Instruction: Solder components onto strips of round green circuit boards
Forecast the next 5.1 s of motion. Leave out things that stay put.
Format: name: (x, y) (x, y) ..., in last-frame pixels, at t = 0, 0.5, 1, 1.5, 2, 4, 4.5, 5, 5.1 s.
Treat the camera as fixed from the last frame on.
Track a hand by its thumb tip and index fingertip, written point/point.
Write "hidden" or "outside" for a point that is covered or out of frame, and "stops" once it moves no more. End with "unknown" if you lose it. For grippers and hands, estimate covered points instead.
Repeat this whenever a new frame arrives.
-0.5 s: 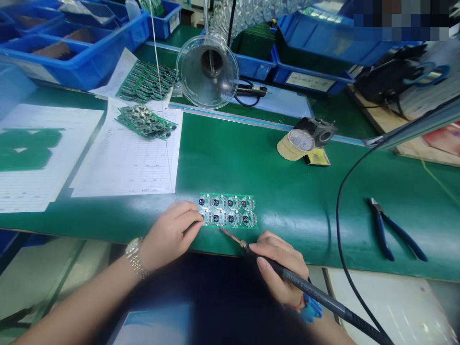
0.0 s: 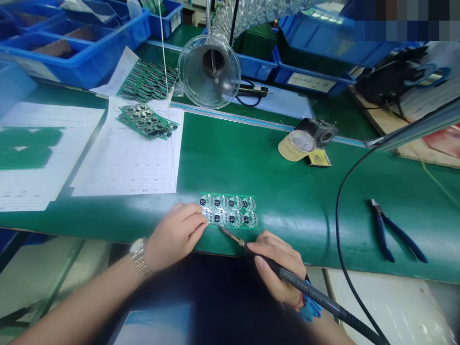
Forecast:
black soldering iron: (289, 276) (293, 276) (274, 276) (271, 275) (269, 275) hidden (273, 274) stops
thin solder wire: (173, 163) (156, 163) (169, 158) (168, 158) (168, 159) (175, 152) (179, 155) (175, 157) (176, 157)
left hand: (205, 223)/(207, 226) (188, 221)/(193, 222) (187, 225)/(190, 230) (192, 225)/(194, 229) (185, 228)/(189, 230) (192, 207)/(192, 212) (194, 205)/(195, 209) (189, 200)/(192, 204) (188, 199)/(192, 203)
right hand: (259, 258)/(248, 249) (263, 260)/(253, 250) (245, 256)/(231, 250) (244, 256)/(230, 249) (242, 255)/(228, 248) unknown

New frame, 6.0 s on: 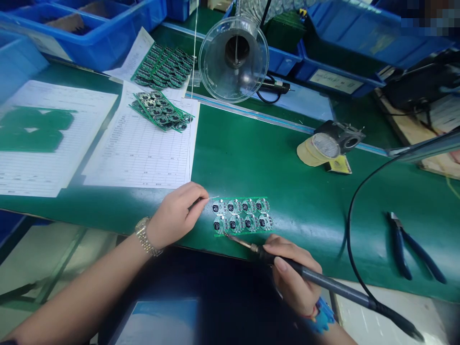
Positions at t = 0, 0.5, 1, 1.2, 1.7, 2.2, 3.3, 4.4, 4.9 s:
black soldering iron: (302, 271) (302, 259) (299, 277) (298, 283) (295, 278) (341, 245) (310, 260) (284, 281) (294, 259)
strip of round green circuit boards: (241, 216) (241, 216) (241, 216) (241, 216) (241, 216) (243, 218) (252, 228) (245, 226) (245, 225)
thin solder wire: (190, 151) (181, 152) (181, 162) (185, 163) (187, 163) (185, 141) (189, 134) (177, 144) (174, 148)
left hand: (204, 199)/(209, 204) (202, 199)/(204, 204) (204, 236)/(207, 238) (205, 238)/(208, 241) (206, 237)/(209, 239) (210, 211)/(209, 218) (233, 253)/(235, 260) (216, 259)/(215, 257) (231, 249)/(233, 254)
right hand: (276, 262)/(265, 253) (276, 248)/(268, 242) unknown

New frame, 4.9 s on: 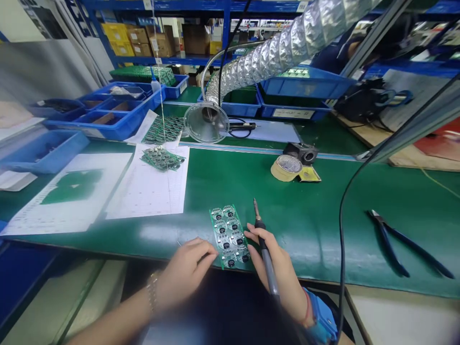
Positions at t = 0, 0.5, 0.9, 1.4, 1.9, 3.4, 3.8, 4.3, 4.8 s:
black soldering iron: (266, 257) (277, 247) (273, 239) (267, 234) (267, 235) (268, 233) (268, 233) (267, 233) (275, 239)
thin solder wire: (167, 182) (163, 170) (174, 170) (177, 173) (178, 174) (178, 176) (179, 176) (180, 176) (168, 174)
left hand: (214, 253)/(218, 260) (200, 201)/(200, 206) (209, 204)/(208, 207) (209, 204)/(210, 208) (210, 205)/(211, 209) (211, 207)/(212, 211) (212, 208)/(213, 213) (216, 210)/(216, 215) (209, 198)/(207, 203)
right hand: (251, 247)/(250, 233) (256, 234)/(250, 224) (252, 232)/(244, 224) (248, 228)/(240, 220) (248, 230)/(240, 221) (248, 226)/(241, 219) (250, 227)/(241, 222) (249, 228)/(240, 222) (257, 234)/(248, 225)

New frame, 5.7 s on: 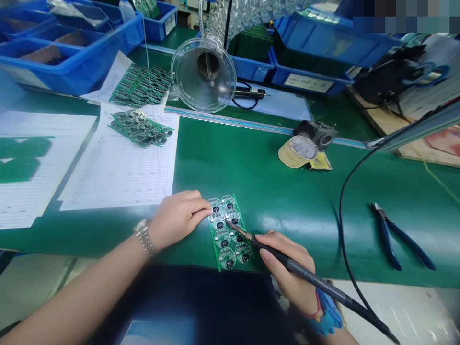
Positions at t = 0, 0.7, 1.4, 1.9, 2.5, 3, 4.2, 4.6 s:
black soldering iron: (293, 266) (296, 268) (294, 266) (302, 240) (287, 234) (295, 248) (307, 289) (306, 287)
thin solder wire: (157, 158) (160, 159) (165, 161) (150, 161) (153, 163) (148, 160) (166, 167) (170, 168)
left hand: (210, 209)/(209, 213) (213, 213)/(212, 218) (216, 216)/(216, 220) (202, 202)/(204, 205) (201, 201)/(203, 205) (202, 208)/(205, 211) (209, 229)/(213, 234) (213, 229)/(215, 235)
right hand: (264, 250)/(257, 240) (267, 254)/(260, 245) (265, 252)/(258, 243) (273, 229)/(269, 222) (259, 224)/(253, 217) (265, 235)/(259, 227) (279, 272)/(266, 265) (277, 270)/(264, 263)

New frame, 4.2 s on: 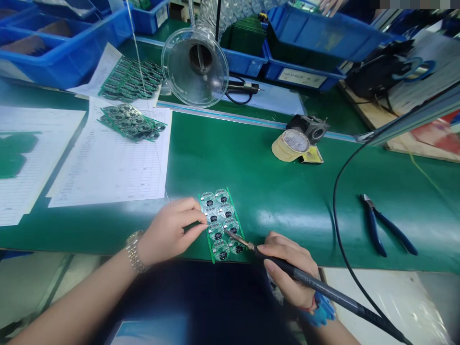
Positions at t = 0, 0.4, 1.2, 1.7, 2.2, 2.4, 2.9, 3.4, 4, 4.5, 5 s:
black soldering iron: (296, 274) (295, 273) (298, 272) (299, 274) (318, 289) (321, 296) (316, 295) (313, 293) (317, 292) (316, 292) (324, 287)
thin solder wire: (158, 161) (162, 162) (166, 164) (168, 164) (156, 168) (160, 169) (160, 169) (162, 170) (168, 171) (172, 171) (158, 165)
left hand: (203, 222)/(206, 227) (206, 222)/(208, 228) (211, 227)/(212, 231) (211, 226)/(218, 228) (208, 248)/(210, 252) (209, 257)/(212, 263) (209, 253)/(211, 258) (211, 252)/(212, 258) (214, 256)/(218, 263) (218, 253)/(219, 260) (217, 228)/(216, 234)
right hand: (270, 260)/(257, 254) (268, 259)/(256, 252) (271, 260)/(259, 256) (268, 261)/(259, 257) (285, 277)/(275, 270) (288, 286)/(278, 280) (282, 283)/(271, 278) (280, 280)/(269, 275) (283, 282)/(273, 278) (281, 283)/(271, 279) (293, 281)/(281, 272)

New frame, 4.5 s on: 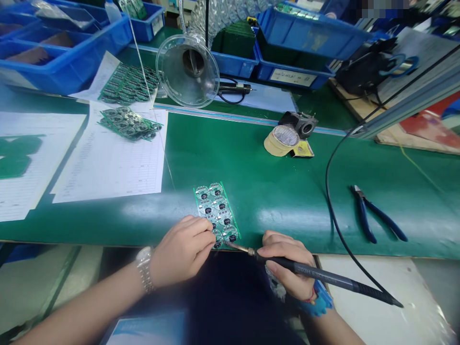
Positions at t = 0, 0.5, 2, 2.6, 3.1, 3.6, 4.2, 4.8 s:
black soldering iron: (298, 267) (306, 263) (324, 133) (314, 128) stops
strip of round green circuit boards: (216, 217) (216, 217) (216, 217) (210, 203) (217, 182) (210, 176) (167, 156) (158, 155)
thin solder wire: (169, 168) (155, 162) (207, 145) stops
printed white paper sheet: (114, 157) (114, 157) (114, 157) (114, 157) (110, 152) (109, 189) (105, 206) (105, 206)
stack of green circuit board strips: (130, 124) (130, 124) (130, 124) (130, 124) (130, 124) (130, 124) (163, 175) (164, 169)
left hand: (211, 240)/(213, 248) (210, 216)/(209, 222) unknown
right hand: (269, 263)/(260, 259) (280, 261)/(269, 253) (325, 125)/(314, 131) (225, 202)/(221, 201) (226, 185)/(225, 186) (220, 176)/(220, 180) (175, 151)/(179, 157) (166, 157)/(166, 149)

